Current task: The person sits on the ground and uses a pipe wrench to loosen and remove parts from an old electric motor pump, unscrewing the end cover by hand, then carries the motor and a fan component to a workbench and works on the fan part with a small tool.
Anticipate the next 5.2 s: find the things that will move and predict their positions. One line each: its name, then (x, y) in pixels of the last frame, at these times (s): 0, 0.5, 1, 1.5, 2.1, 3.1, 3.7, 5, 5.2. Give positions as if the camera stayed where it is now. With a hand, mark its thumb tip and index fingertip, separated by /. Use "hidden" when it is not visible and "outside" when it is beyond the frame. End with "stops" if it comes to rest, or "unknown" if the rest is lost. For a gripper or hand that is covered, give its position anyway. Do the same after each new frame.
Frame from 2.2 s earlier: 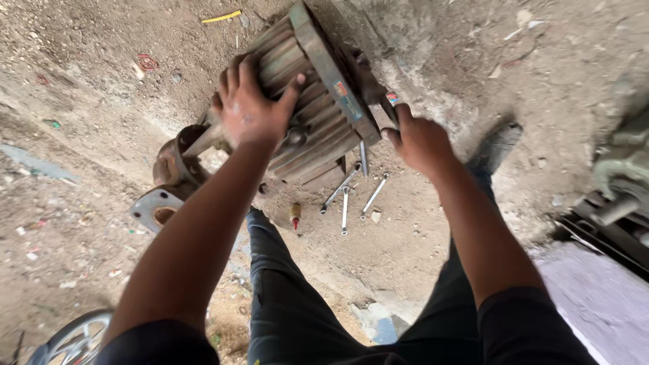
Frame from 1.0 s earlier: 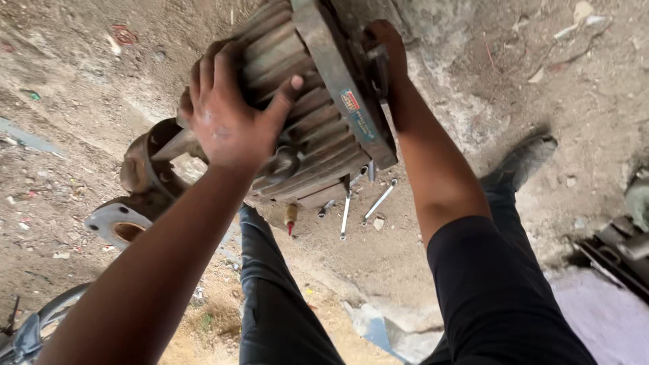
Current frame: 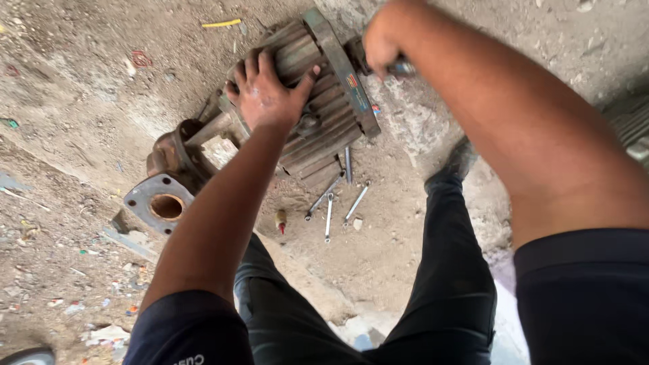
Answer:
pipe wrench: (383, 61) (355, 95) (361, 106) (374, 65) (385, 64) (352, 90) (373, 117) (348, 84) (341, 85)
left hand: (317, 74)/(263, 50) (304, 81)/(249, 58) (298, 81)/(248, 60) (313, 78)/(259, 55) (317, 77)/(265, 54) (307, 88)/(257, 63) (308, 84)/(258, 61) (305, 86)/(256, 60) (298, 95)/(251, 69)
right hand: (375, 85)/(385, 79) (361, 104)/(360, 90) (364, 120)/(371, 109) (367, 81)/(378, 81) (389, 83)/(412, 90) (339, 79)/(337, 62) (380, 141)/(390, 130) (333, 35)/(325, 34) (329, 52)/(323, 47)

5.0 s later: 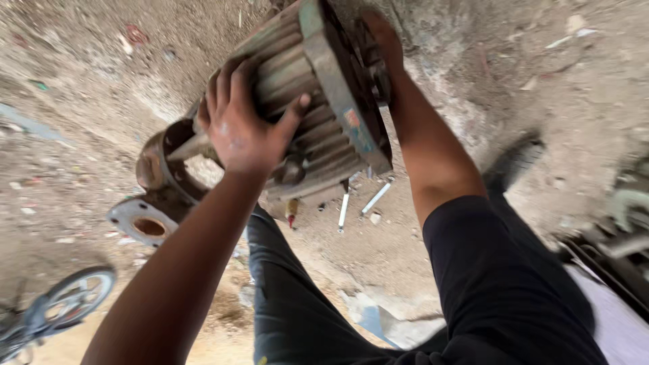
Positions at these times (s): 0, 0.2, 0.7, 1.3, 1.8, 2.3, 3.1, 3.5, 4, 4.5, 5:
pipe wrench: (376, 69) (369, 68) (396, 102) (292, 243) (244, 175) (241, 183) (289, 204) (267, 216) (157, 184) (149, 200) (162, 211)
left hand: (306, 94)/(247, 55) (298, 104)/(242, 67) (297, 81)/(244, 50) (319, 251)/(293, 197) (231, 177)/(244, 149) (236, 197)/(248, 165) (304, 211)/(278, 174) (211, 291)/(185, 249) (216, 174)/(218, 164) (238, 178)/(237, 168) (119, 241)/(107, 233)
right hand: (362, 4)/(352, 0) (356, 24)/(349, 17) (400, 156)/(406, 155) (350, 257)/(348, 226) (395, 99)/(396, 87) (390, 79)/(395, 78) (400, 202)/(409, 166) (278, 234)/(264, 208) (177, 193)/(180, 188) (168, 208)/(177, 202) (172, 213)/(178, 207)

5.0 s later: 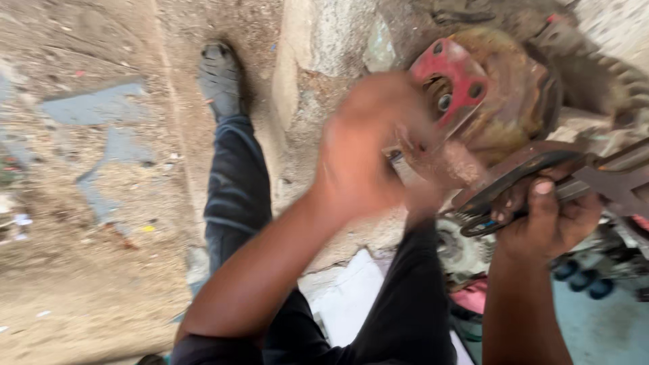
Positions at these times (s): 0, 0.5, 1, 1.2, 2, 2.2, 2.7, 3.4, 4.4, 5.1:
pipe wrench: (578, 185) (539, 145) (467, 226) (396, 215) (322, 176) (351, 165) (367, 232) (482, 330) (436, 306) (447, 308)
left hand: (437, 173)/(427, 147) outside (501, 192)/(557, 130) (472, 141)/(523, 87) (473, 74)/(495, 25) (494, 90)/(511, 47) (525, 205)/(644, 114) outside (417, 288)/(471, 208) (505, 279)/(600, 125)
right hand: (541, 180)/(542, 175) (483, 153)/(504, 145) (441, 221)/(442, 221) (380, 222)/(380, 221) (314, 181)/(312, 177) (341, 174)/(343, 169) (367, 237)/(367, 220) (501, 345)/(511, 297) (425, 315)/(420, 291) (446, 323)/(443, 285)

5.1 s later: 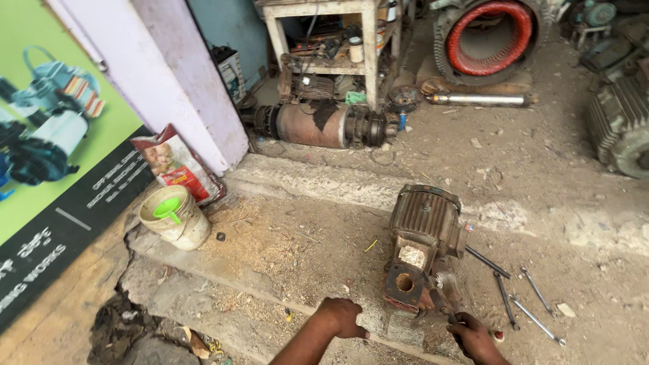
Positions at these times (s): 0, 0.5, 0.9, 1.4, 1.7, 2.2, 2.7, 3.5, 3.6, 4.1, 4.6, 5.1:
pipe wrench: (448, 309) (494, 321) (530, 320) (490, 267) (455, 188) (441, 204) (385, 200) (430, 218) (431, 220) (420, 222) (410, 213) (408, 200)
left hand: (368, 338)/(356, 315) (470, 289)/(468, 287) (505, 300)/(494, 299) (433, 296)/(423, 291) (427, 229)/(406, 220) (434, 233)/(417, 219) (402, 179)/(401, 186) (403, 175)/(400, 177) (407, 175)/(404, 178) (389, 182)/(386, 185) stops
right hand: (440, 317)/(440, 311) (498, 336)/(483, 329) (542, 326)/(526, 318) (478, 259)/(473, 260) (452, 189)/(445, 195) (435, 197)/(445, 199) (374, 197)/(383, 205) (422, 214)/(427, 223) (421, 213)/(427, 222) (407, 217)/(409, 225) (389, 200)/(404, 211) (386, 188)/(398, 196)

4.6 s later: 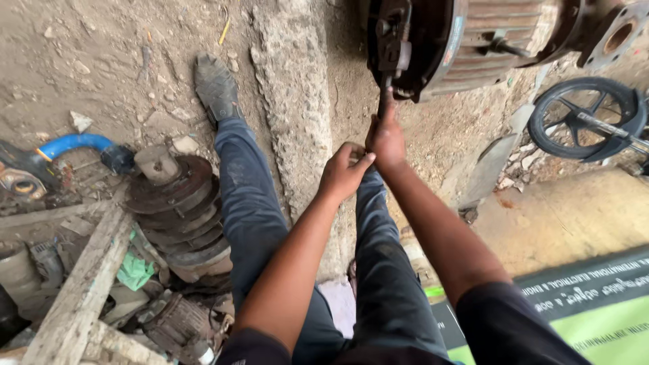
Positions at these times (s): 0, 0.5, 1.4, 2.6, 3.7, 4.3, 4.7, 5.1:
pipe wrench: (390, 63) (387, 83) (394, 60) (366, 54) (443, 50) (371, 49) (376, 68) (410, 43)
left hand: (376, 149)/(370, 146) (366, 148)/(358, 144) (369, 151)/(363, 148) (324, 177)/(318, 163) (369, 178)/(361, 170) (356, 195)/(351, 186) (356, 186)/(349, 178) (367, 169)/(361, 162)
right hand: (377, 113)/(397, 78) (390, 139)/(395, 108) (384, 109)/(403, 83) (337, 12)/(340, 21) (429, 66)/(445, 62) (342, 39)/(345, 23) (360, 90)/(369, 91) (427, 82)/(447, 87)

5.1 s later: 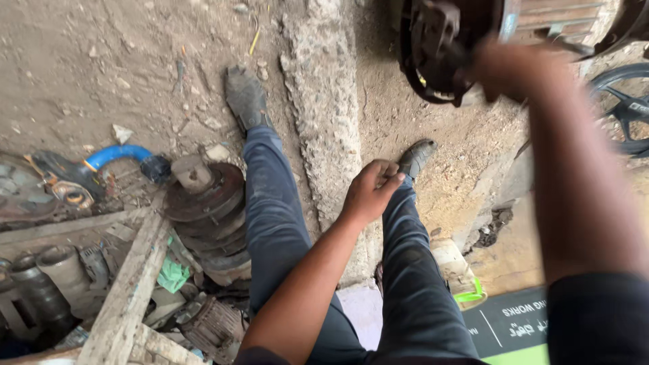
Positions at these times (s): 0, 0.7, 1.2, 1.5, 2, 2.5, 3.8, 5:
pipe wrench: (448, 43) (416, 72) (401, 66) (431, 72) (477, 36) (419, 69) outside (448, 61)
left hand: (402, 175)/(394, 168) (403, 192)/(396, 179) (380, 193)/(372, 177) (396, 186)/(387, 174) (409, 177)/(401, 171) (408, 185)/(401, 175) (406, 164)/(398, 159) (409, 171)/(397, 165)
right hand: (467, 83)/(488, 87) (398, 104)/(405, 100) (373, 71)/(378, 58) (424, 114)/(434, 121) (494, 59)/(515, 62) (386, 97)/(395, 80) (539, 24)/(525, 10) (447, 112)/(462, 95)

